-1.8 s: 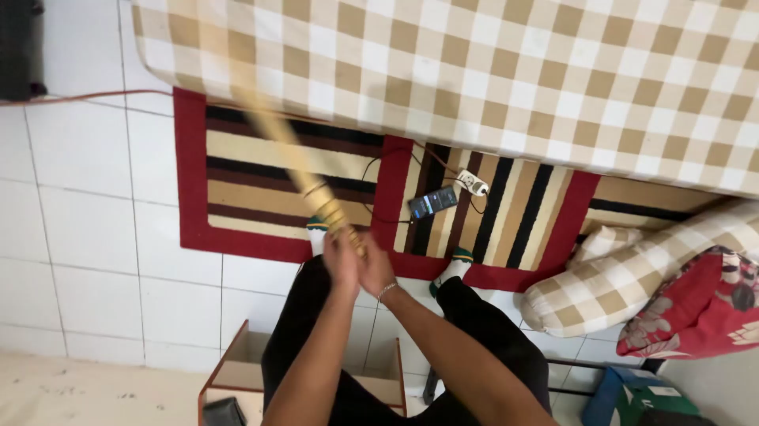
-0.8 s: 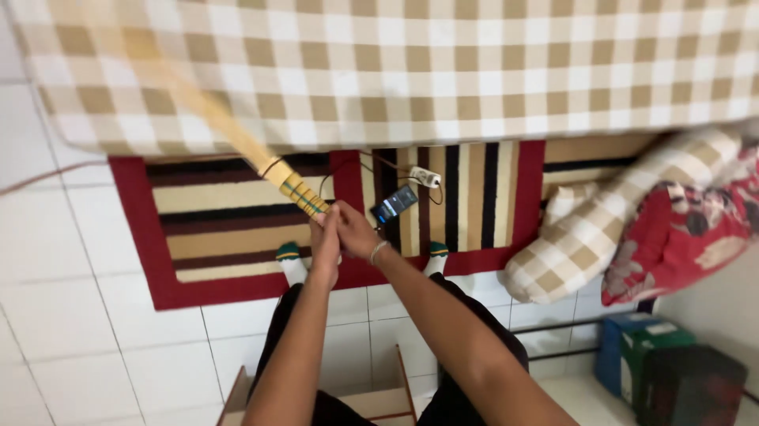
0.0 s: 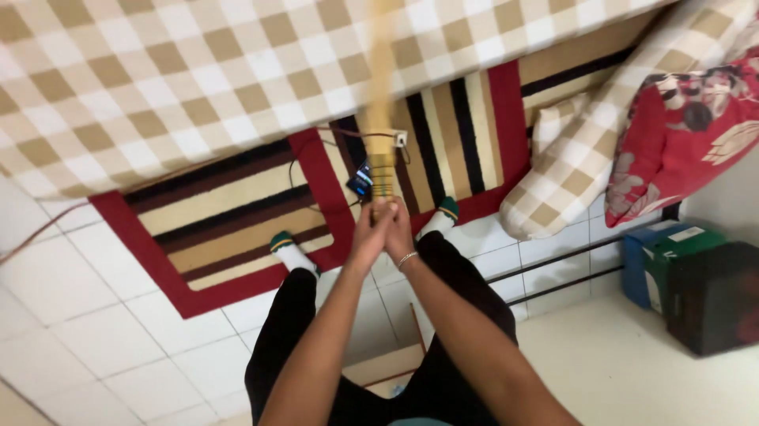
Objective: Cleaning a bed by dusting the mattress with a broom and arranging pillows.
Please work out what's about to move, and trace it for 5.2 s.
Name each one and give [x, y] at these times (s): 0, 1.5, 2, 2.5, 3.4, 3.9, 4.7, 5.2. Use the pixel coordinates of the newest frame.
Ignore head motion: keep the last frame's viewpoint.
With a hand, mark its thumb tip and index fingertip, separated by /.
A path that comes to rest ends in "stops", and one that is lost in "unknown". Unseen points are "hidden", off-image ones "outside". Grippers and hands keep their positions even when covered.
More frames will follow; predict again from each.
straw stick broom: [379, 101] [437, 78] [314, 160] [231, 177] [154, 215] [109, 231] [345, 55] [340, 87]
left hand: [402, 199]/[384, 200] [411, 187]/[406, 194] [404, 171]/[389, 187] [289, 232]/[319, 226] [199, 259]/[236, 245] [191, 244]/[228, 229] [359, 169]/[362, 175] [391, 159]/[383, 170]
right hand: [369, 213]/[370, 207] [523, 119]/[526, 135] [418, 192]/[412, 186] [331, 234]/[324, 227] [220, 275]/[239, 268] [228, 257]/[240, 256] [359, 164]/[373, 162] [377, 186]/[373, 183]

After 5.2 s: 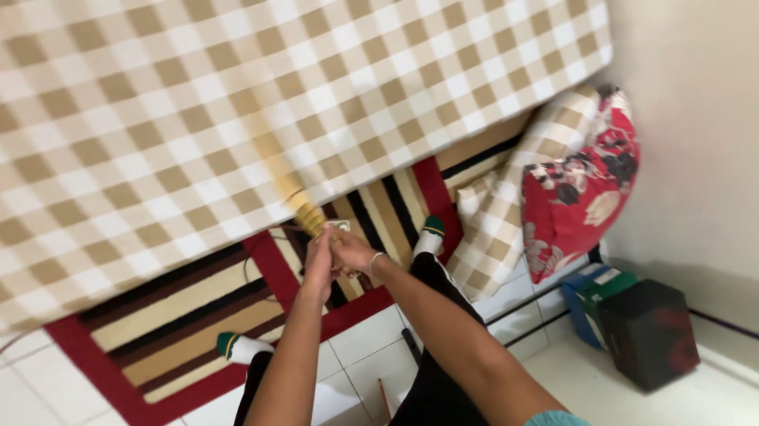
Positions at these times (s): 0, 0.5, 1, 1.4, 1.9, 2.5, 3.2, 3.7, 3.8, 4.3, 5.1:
straw stick broom: [279, 166] [280, 133] [367, 99] [343, 109] [291, 78] [308, 95] [321, 106] [332, 58] [378, 58] [359, 47] [284, 60]
left hand: [329, 219]/[328, 229] [341, 205]/[339, 213] [339, 181]/[337, 192] [340, 171]/[340, 185] [349, 194]/[345, 207] [346, 195]/[341, 207] [361, 197]/[352, 207] [382, 164]/[381, 189] [394, 165]/[387, 182] [380, 145]/[359, 150] [328, 155]/[305, 155]
right hand: [321, 244]/[321, 241] [352, 217]/[350, 218] [352, 187]/[354, 191] [346, 176]/[344, 187] [338, 188]/[342, 181] [335, 204]/[337, 202] [379, 194]/[369, 201] [387, 189]/[379, 192] [386, 186]/[379, 187] [396, 160]/[390, 158] [342, 169]/[339, 150]

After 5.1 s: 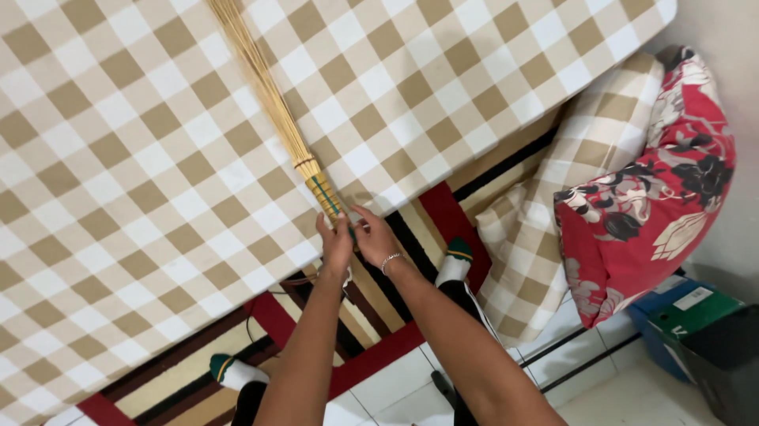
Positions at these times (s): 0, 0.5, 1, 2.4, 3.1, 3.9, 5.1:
straw stick broom: [285, 124] [311, 117] stops
red floral pillow: [652, 207] [652, 207] [652, 207] [652, 207] [674, 246] [722, 232] outside
left hand: [341, 211]/[322, 212] [372, 228]/[360, 210] [430, 232]/[418, 211] [637, 265]/[644, 237] [630, 258]/[631, 223] [679, 230]/[682, 225] outside
right hand: [354, 227]/[349, 207] [387, 211]/[395, 181] [452, 213]/[465, 188] [666, 274]/[675, 267] [638, 288]/[632, 293] [739, 290]/[732, 288] outside

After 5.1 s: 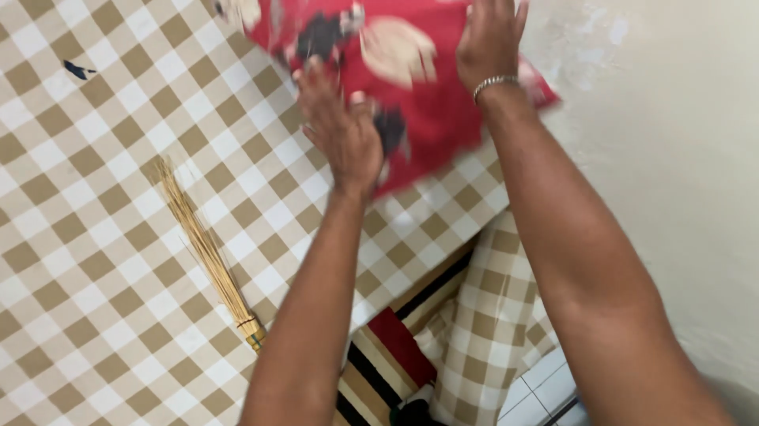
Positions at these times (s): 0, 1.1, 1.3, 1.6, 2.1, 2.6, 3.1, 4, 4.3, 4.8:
red floral pillow: [397, 71] [346, 147] stops
long checkered bolster: [486, 314] [486, 314] [486, 314] [473, 307] [462, 302] [420, 296] stops
beige checkered pillow: [540, 331] [540, 331] [540, 331] [540, 331] [540, 331] [540, 331] [540, 331] [540, 331] [540, 331] [485, 331]
left hand: [360, 94]/[314, 65] [482, 300]/[476, 268] [481, 338]/[473, 305] [471, 366]/[463, 336] [470, 358]/[463, 334] [463, 361]/[465, 334] [468, 367]/[474, 343] [464, 360]/[465, 335] [456, 358]/[460, 335] [473, 357]/[467, 338]
right hand: [478, 15]/outside [522, 283]/[536, 272] [516, 326]/[530, 321] [487, 350]/[501, 351] [483, 349]/[478, 348] [476, 347]/[495, 337] [488, 362]/[505, 352] [486, 369]/[501, 365] [481, 365]/[505, 368] [492, 368]/[513, 374]

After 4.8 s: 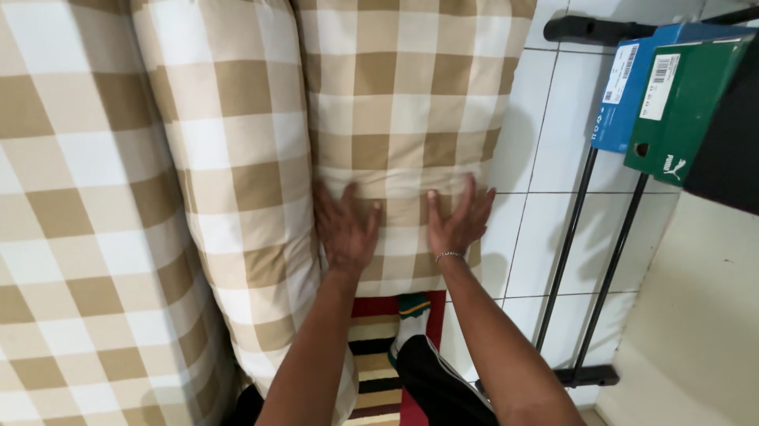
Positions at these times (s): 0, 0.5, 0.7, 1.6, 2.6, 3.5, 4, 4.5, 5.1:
beige checkered pillow: [403, 136] [391, 165] [383, 185] hidden hidden hidden hidden hidden hidden
left hand: [379, 208]/[352, 185] [363, 211]/[347, 194] [355, 230]/[336, 214] [301, 287]/[262, 286] [89, 378]/[17, 401] unknown
right hand: [430, 192]/[469, 175] [439, 196]/[459, 190] [447, 216]/[471, 209] [473, 237]/[515, 219] [273, 263]/[348, 205] unknown

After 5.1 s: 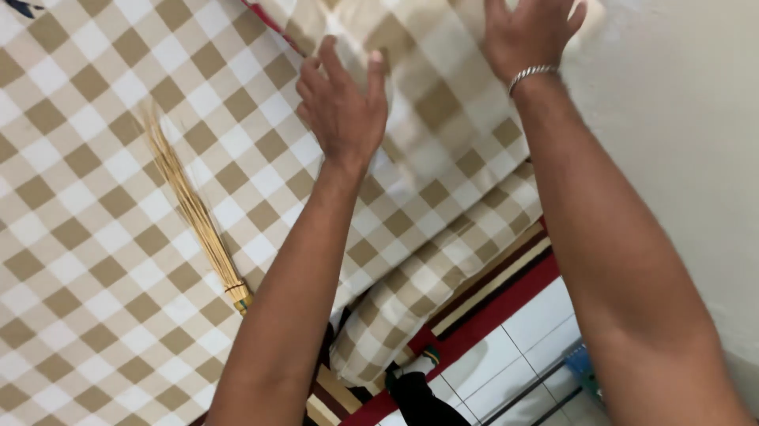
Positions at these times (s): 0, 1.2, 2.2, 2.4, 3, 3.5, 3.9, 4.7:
long checkered bolster: [433, 272] [433, 272] [433, 272] [433, 272] [426, 286] [451, 323] [464, 316] [409, 215]
beige checkered pillow: [427, 65] [434, 214] stops
left hand: [378, 59]/[334, 38] [414, 142]/[388, 102] [429, 356]/[405, 315] [414, 363]/[397, 320] [402, 356]/[402, 325] [430, 382]/[440, 357] [444, 359]/[459, 337] [383, 244]/[394, 221]
right hand: outside [468, 104]/[492, 66] [470, 276]/[491, 260] [462, 285]/[485, 268] [467, 283]/[470, 280] [517, 325]/[520, 320] [553, 341]/[558, 342] [527, 279]/[527, 285]

